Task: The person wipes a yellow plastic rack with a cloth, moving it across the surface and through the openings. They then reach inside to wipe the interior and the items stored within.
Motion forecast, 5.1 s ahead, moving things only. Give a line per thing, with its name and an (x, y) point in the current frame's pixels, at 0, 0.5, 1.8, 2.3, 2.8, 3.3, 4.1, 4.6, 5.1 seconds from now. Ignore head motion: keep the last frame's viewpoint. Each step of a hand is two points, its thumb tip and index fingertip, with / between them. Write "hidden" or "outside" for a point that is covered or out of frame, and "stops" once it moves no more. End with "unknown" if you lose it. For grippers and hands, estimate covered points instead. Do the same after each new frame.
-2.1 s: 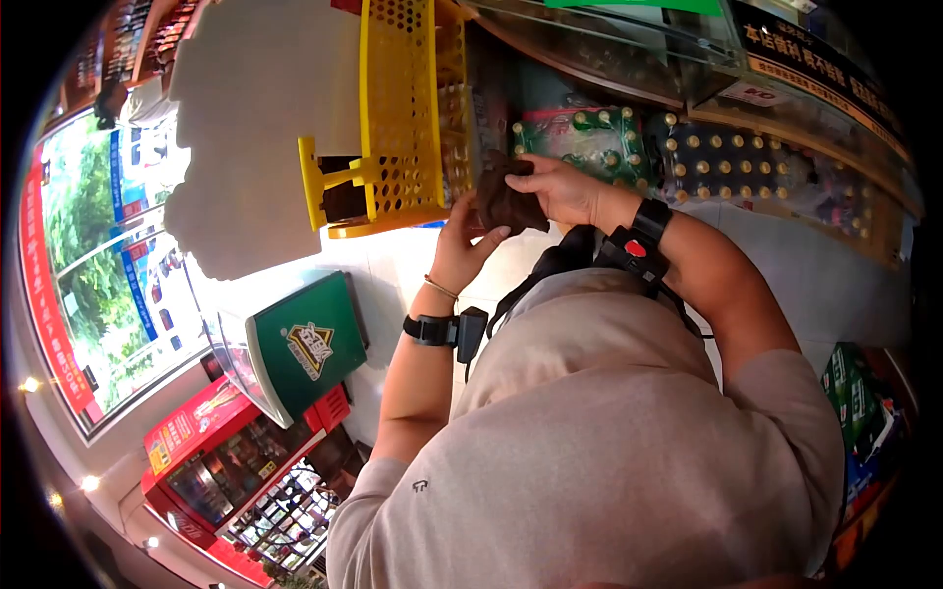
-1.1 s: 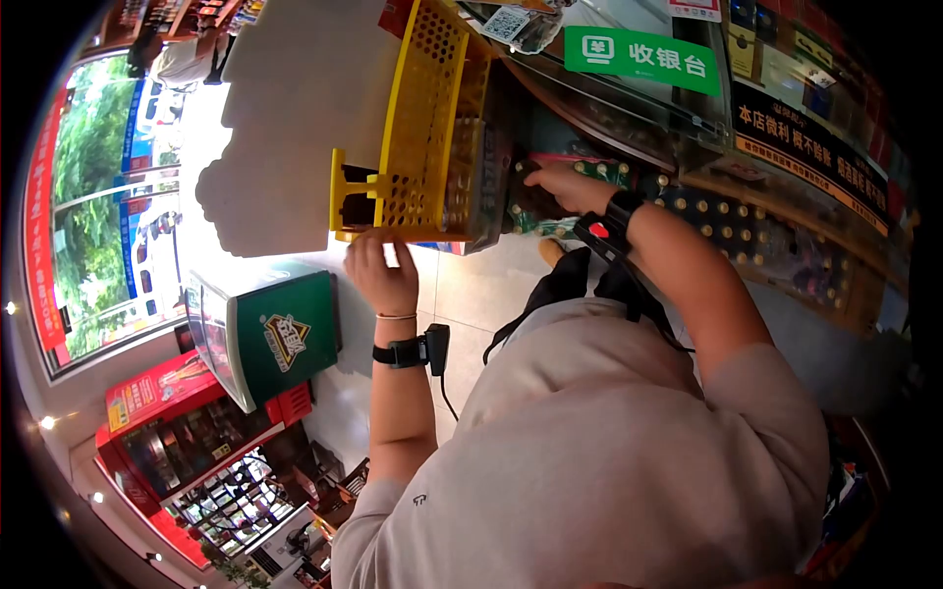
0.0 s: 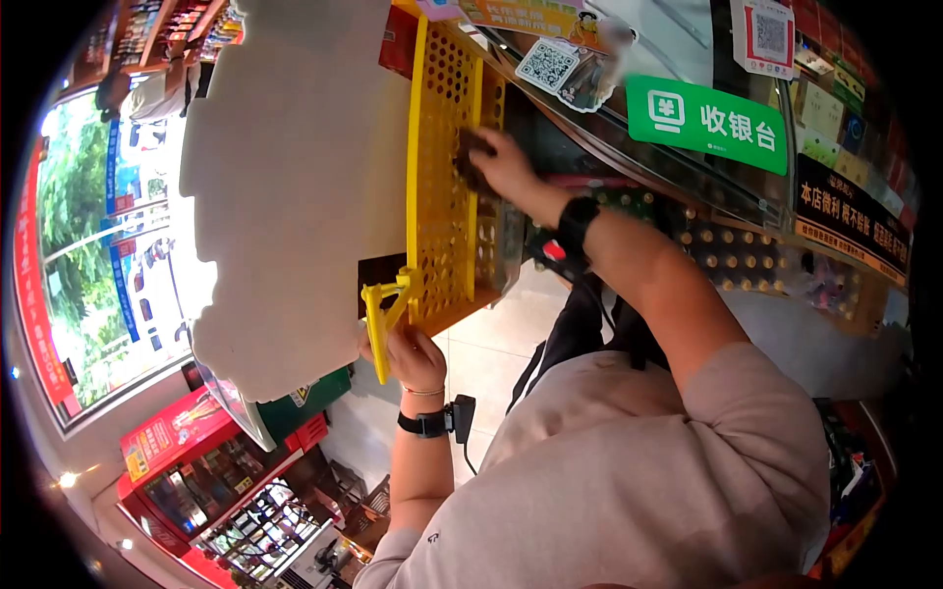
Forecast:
dark brown cloth: (469, 156) (456, 164) (455, 79) (450, 54) (442, 48) (464, 63) (474, 65) (481, 232) (518, 110)
right hand: (469, 156)/(472, 135) (464, 178)/(450, 150) (457, 95)/(449, 72) (460, 74)/(445, 50) (449, 60)/(437, 48) (473, 77)/(464, 51) (467, 84)/(471, 65) (495, 255)/(476, 232) (513, 129)/(507, 112)

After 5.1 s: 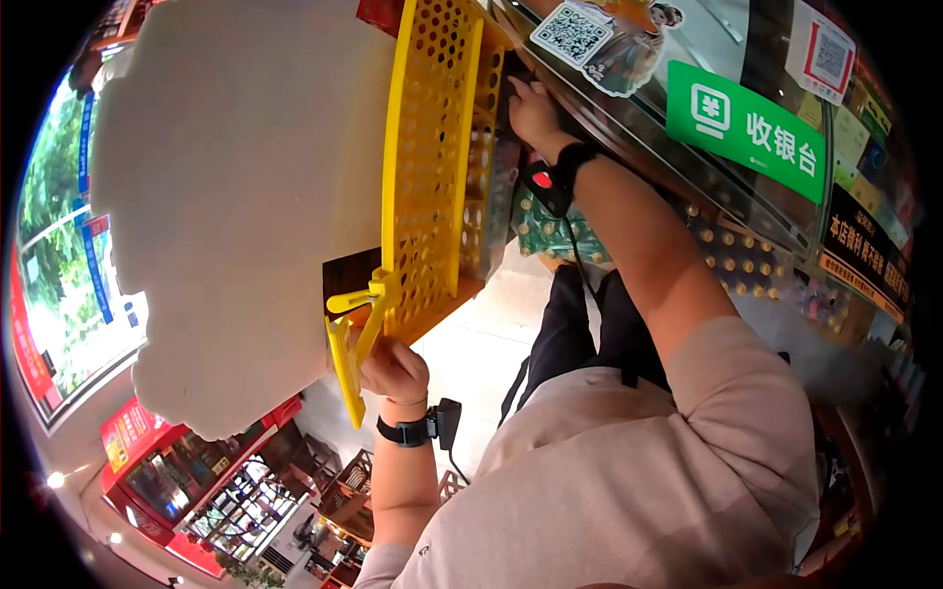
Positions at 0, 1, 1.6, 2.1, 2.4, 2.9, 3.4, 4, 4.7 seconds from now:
dark brown cloth: (519, 81) (486, 143) (543, 238) (562, 272) (556, 265) (513, 180) (496, 138) (488, 138) (498, 138)
left hand: (378, 339)/(372, 322) (378, 340)/(373, 319) (488, 336)/(479, 320) (534, 267)/(547, 254) (541, 255)/(550, 242) (495, 179)/(492, 168) (494, 138)/(472, 134) (499, 143)/(477, 130) (509, 158)/(500, 139)
right hand: (511, 103)/(506, 83) (489, 172)/(485, 159) (541, 195)/(525, 203) (576, 257)/(576, 245) (591, 254)/(598, 244) (564, 170)/(575, 161) (576, 214)/(577, 212) (590, 222)/(588, 218) (553, 185)/(547, 181)

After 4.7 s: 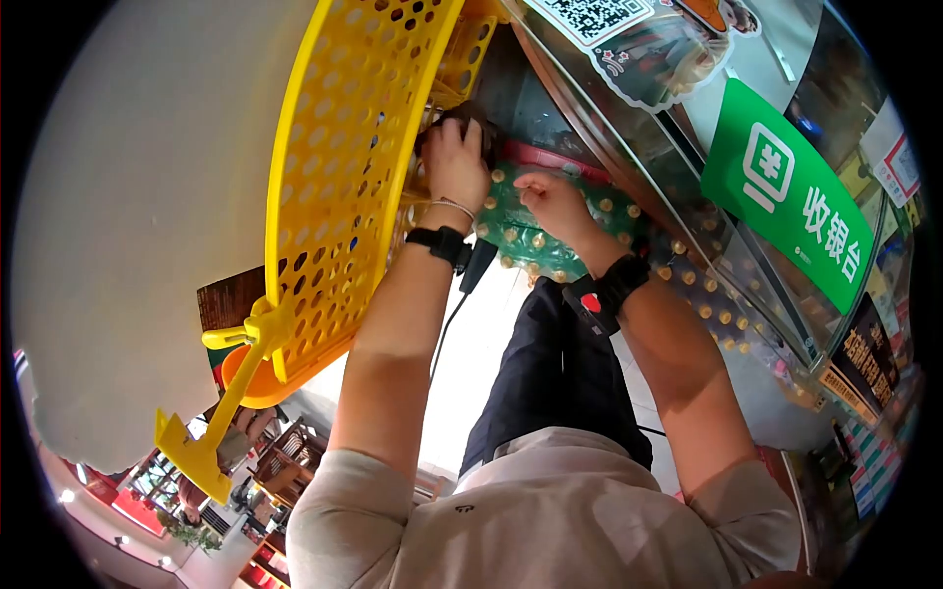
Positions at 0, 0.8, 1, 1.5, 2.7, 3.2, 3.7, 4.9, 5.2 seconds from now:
dark brown cloth: (464, 124) (456, 129) (443, 148) (494, 233) (453, 138) (456, 138) (457, 127) (453, 149) (461, 109)
left hand: (473, 151)/(467, 127) (464, 147)/(439, 129) (468, 170)/(445, 159) (481, 243)/(475, 198) (425, 197)/(411, 197) stops
right hand: (522, 192)/(516, 185) (527, 181)/(518, 173) (510, 168)/(493, 148) (467, 185)/(473, 186) (435, 187)/(429, 176) (429, 184)/(415, 175) (431, 170)/(424, 168) (457, 199)/(437, 188) (446, 146)/(435, 119)

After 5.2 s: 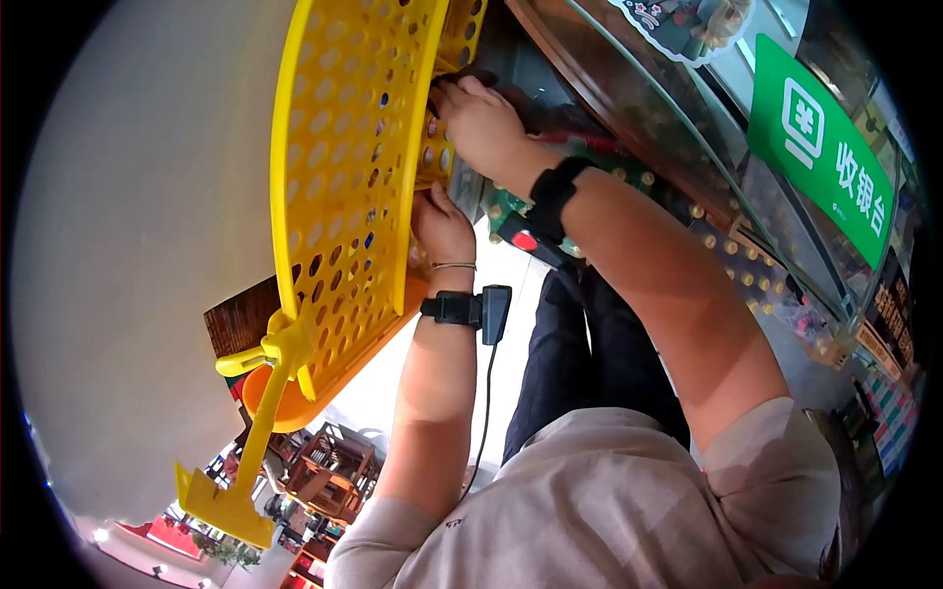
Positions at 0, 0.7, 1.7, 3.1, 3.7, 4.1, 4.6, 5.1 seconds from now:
dark brown cloth: (464, 82) (464, 105) (503, 172) (453, 38) (446, 57) (476, 59) (464, 69) (469, 70)
right hand: (453, 122)/(437, 96) (414, 146)/(407, 138) (511, 147)/(500, 142) (461, 41)/(462, 38) (451, 61)/(439, 55) (489, 60)/(486, 51) (445, 127)/(436, 106) (455, 122)/(447, 102)

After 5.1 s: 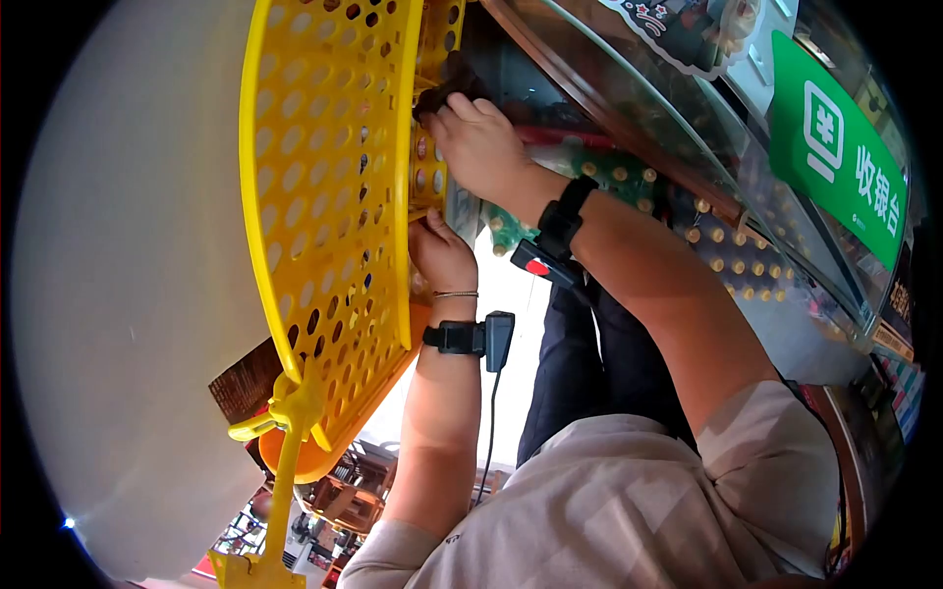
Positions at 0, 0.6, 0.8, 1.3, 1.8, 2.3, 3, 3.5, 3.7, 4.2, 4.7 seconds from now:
dark brown cloth: (451, 85) (474, 98) (475, 83) (423, 81) (457, 129) (461, 98) (449, 22) (464, 43) (526, 127) (458, 47) (456, 21)
right hand: (442, 143)/(432, 122) (484, 152)/(461, 109) (468, 136)/(456, 85) (425, 93)/(421, 74) (448, 132)/(446, 112) (435, 151)/(427, 133) (447, 33)/(445, 20) (479, 89)/(461, 83) (520, 103)/(506, 96) (472, 84)/(447, 65) (455, 64)/(436, 50)

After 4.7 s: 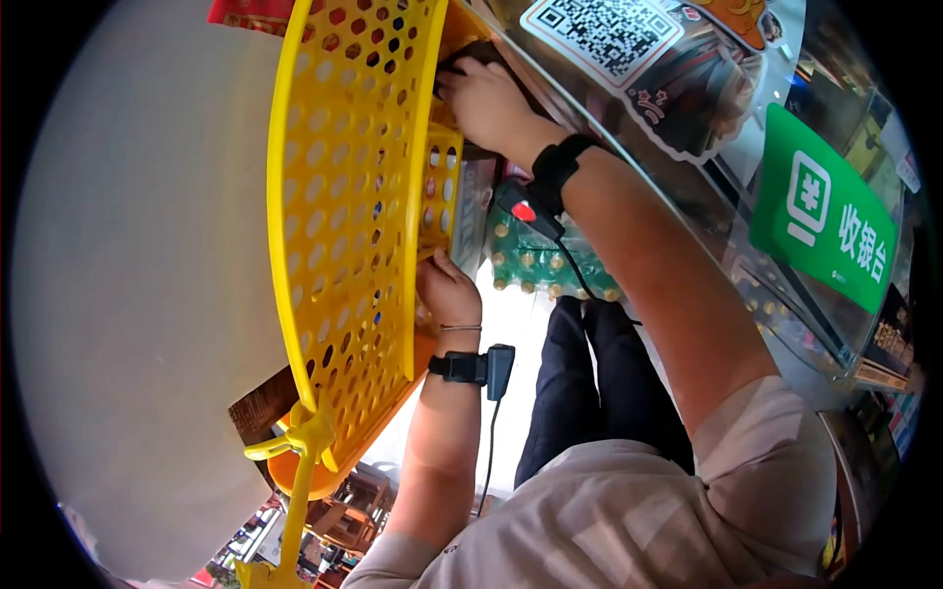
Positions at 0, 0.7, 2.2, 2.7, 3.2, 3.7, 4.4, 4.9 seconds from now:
dark brown cloth: (469, 59) (505, 128) (475, 51) (478, 60) (477, 52) (473, 54) (471, 63) (468, 92)
right hand: (466, 103)/(448, 87) (517, 117)/(506, 102) (467, 96)/(466, 68) (469, 107)/(473, 87) (473, 89)/(467, 62) (476, 83)/(472, 57) (477, 104)/(467, 78) (488, 118)/(465, 104)

